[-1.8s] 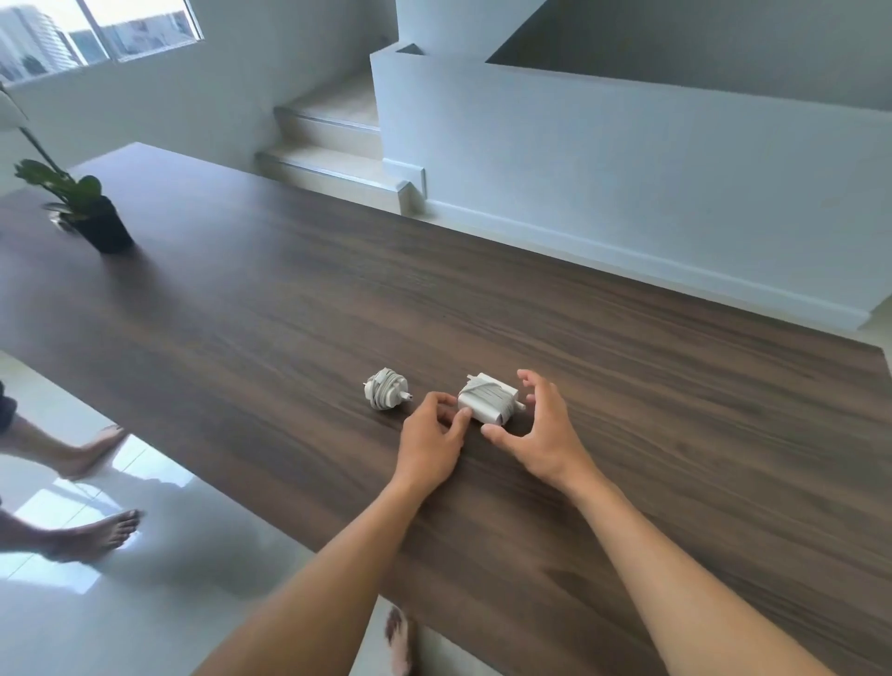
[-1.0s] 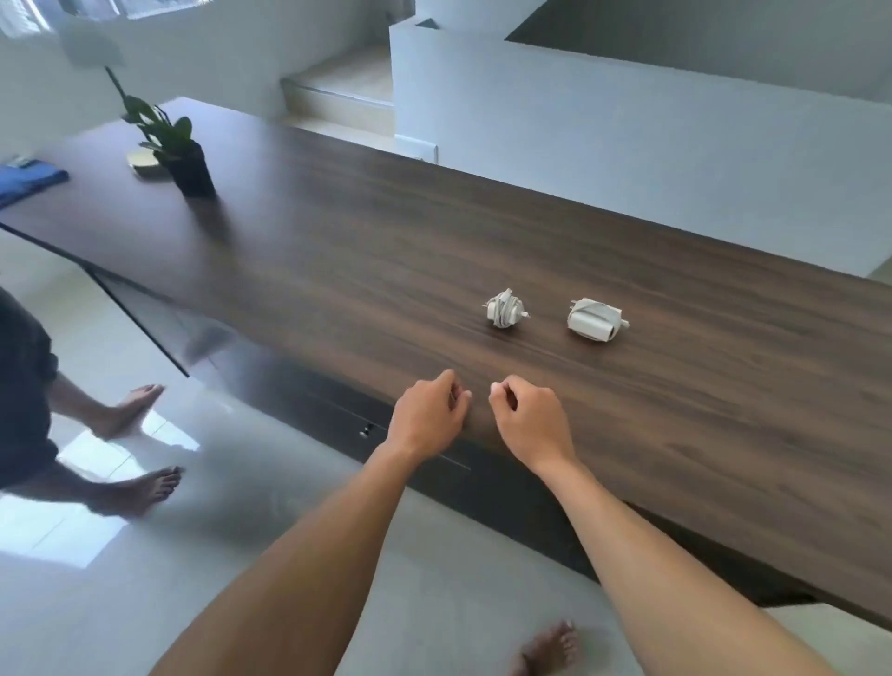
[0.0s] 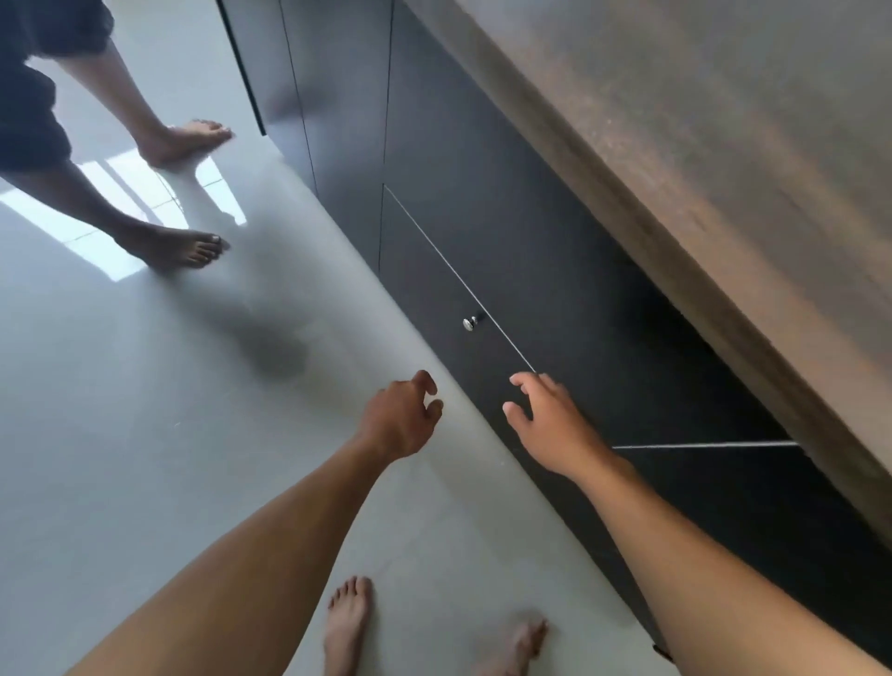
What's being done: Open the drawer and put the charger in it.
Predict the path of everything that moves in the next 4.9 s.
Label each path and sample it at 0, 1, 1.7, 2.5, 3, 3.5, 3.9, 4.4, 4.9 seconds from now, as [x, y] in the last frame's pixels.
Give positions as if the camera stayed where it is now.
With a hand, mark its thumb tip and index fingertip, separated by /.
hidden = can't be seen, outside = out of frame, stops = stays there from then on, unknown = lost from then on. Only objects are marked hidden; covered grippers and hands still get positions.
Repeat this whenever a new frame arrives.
dark-fronted drawer with white interior: [471, 326] [475, 318] [472, 324] [417, 365] [366, 399] [332, 418] [333, 427] outside outside
left hand: [435, 396]/[428, 386] [465, 329]/[469, 319] [457, 328]/[465, 320] [407, 367]/[406, 361] [359, 405]/[358, 399] [333, 422]/[331, 417] [353, 470]/[344, 479] [470, 427]/[442, 450] outside
right hand: [512, 401]/[513, 380] [515, 347]/[516, 331] [514, 376]/[518, 349] [466, 424]/[471, 408] [418, 464]/[422, 446] [391, 487]/[396, 466] [402, 503]/[408, 490] [537, 496]/[523, 528] outside

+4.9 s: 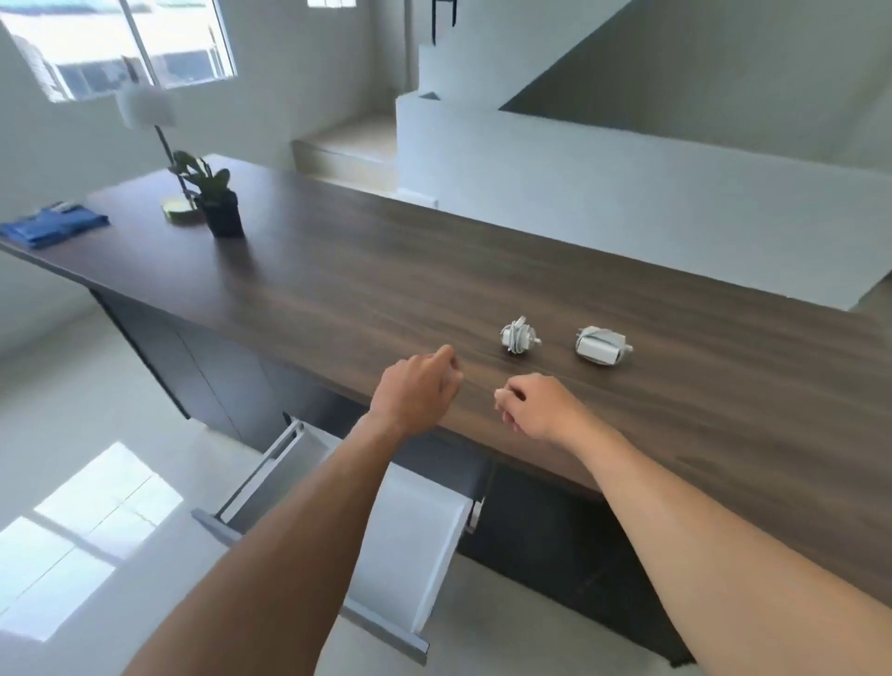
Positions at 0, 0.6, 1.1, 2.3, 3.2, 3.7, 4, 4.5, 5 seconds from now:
small white charger with coiled cable: [519, 336] [519, 336] [523, 334] [384, 336] [268, 506] [335, 539] [350, 523] [357, 526] [346, 528]
large white charger with wrapped cable: [601, 346] [601, 346] [599, 341] [454, 335] [341, 498] [385, 557] [389, 542] [394, 541] [382, 534]
left hand: [457, 369]/[450, 366] [554, 341]/[504, 326] [549, 339]/[508, 334] [400, 349]/[377, 331] [288, 506]/[264, 504] [348, 545]/[330, 533] [353, 532]/[341, 518] [358, 539]/[351, 521] [331, 544]/[330, 516]
right hand: [503, 393]/[504, 419] [650, 352]/[666, 325] [601, 350]/[617, 319] [446, 352]/[463, 324] [321, 516]/[347, 490] [371, 558]/[392, 569] [382, 547]/[394, 545] [385, 558]/[400, 531] [383, 536]/[389, 528]

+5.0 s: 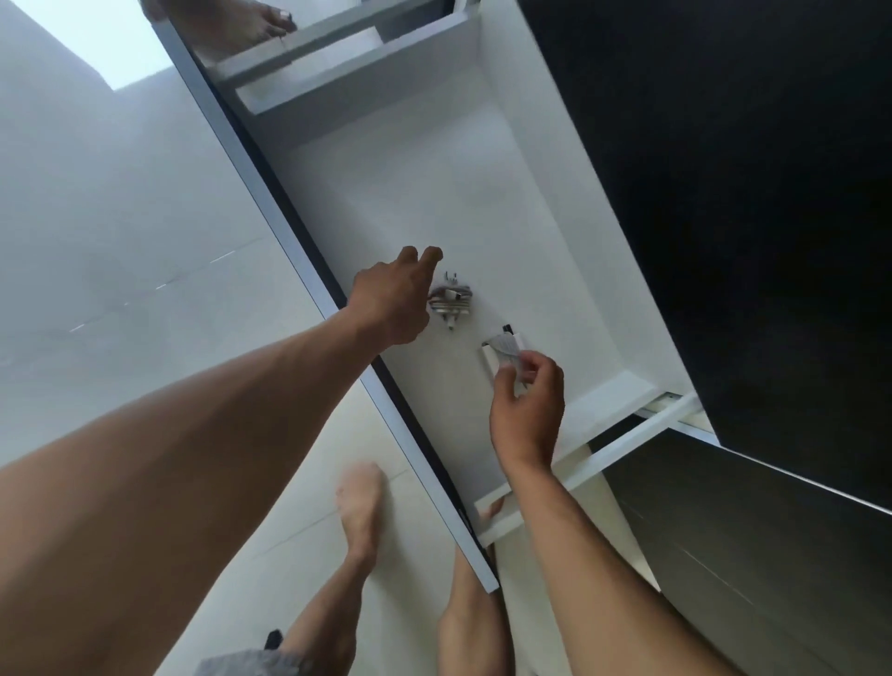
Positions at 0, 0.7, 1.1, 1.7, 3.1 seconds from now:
dark-fronted drawer with white interior: [351, 339] [338, 352] [354, 353] [471, 294] [597, 232]
left hand: [411, 302]/[432, 248] [307, 274]/[291, 207] [306, 254]/[278, 220] [441, 209]/[424, 220] [640, 252]/[631, 264]
right hand: [508, 364]/[521, 353] [444, 422]/[431, 431] [403, 458]/[377, 465] [542, 413]/[505, 404] [750, 394]/[732, 362]

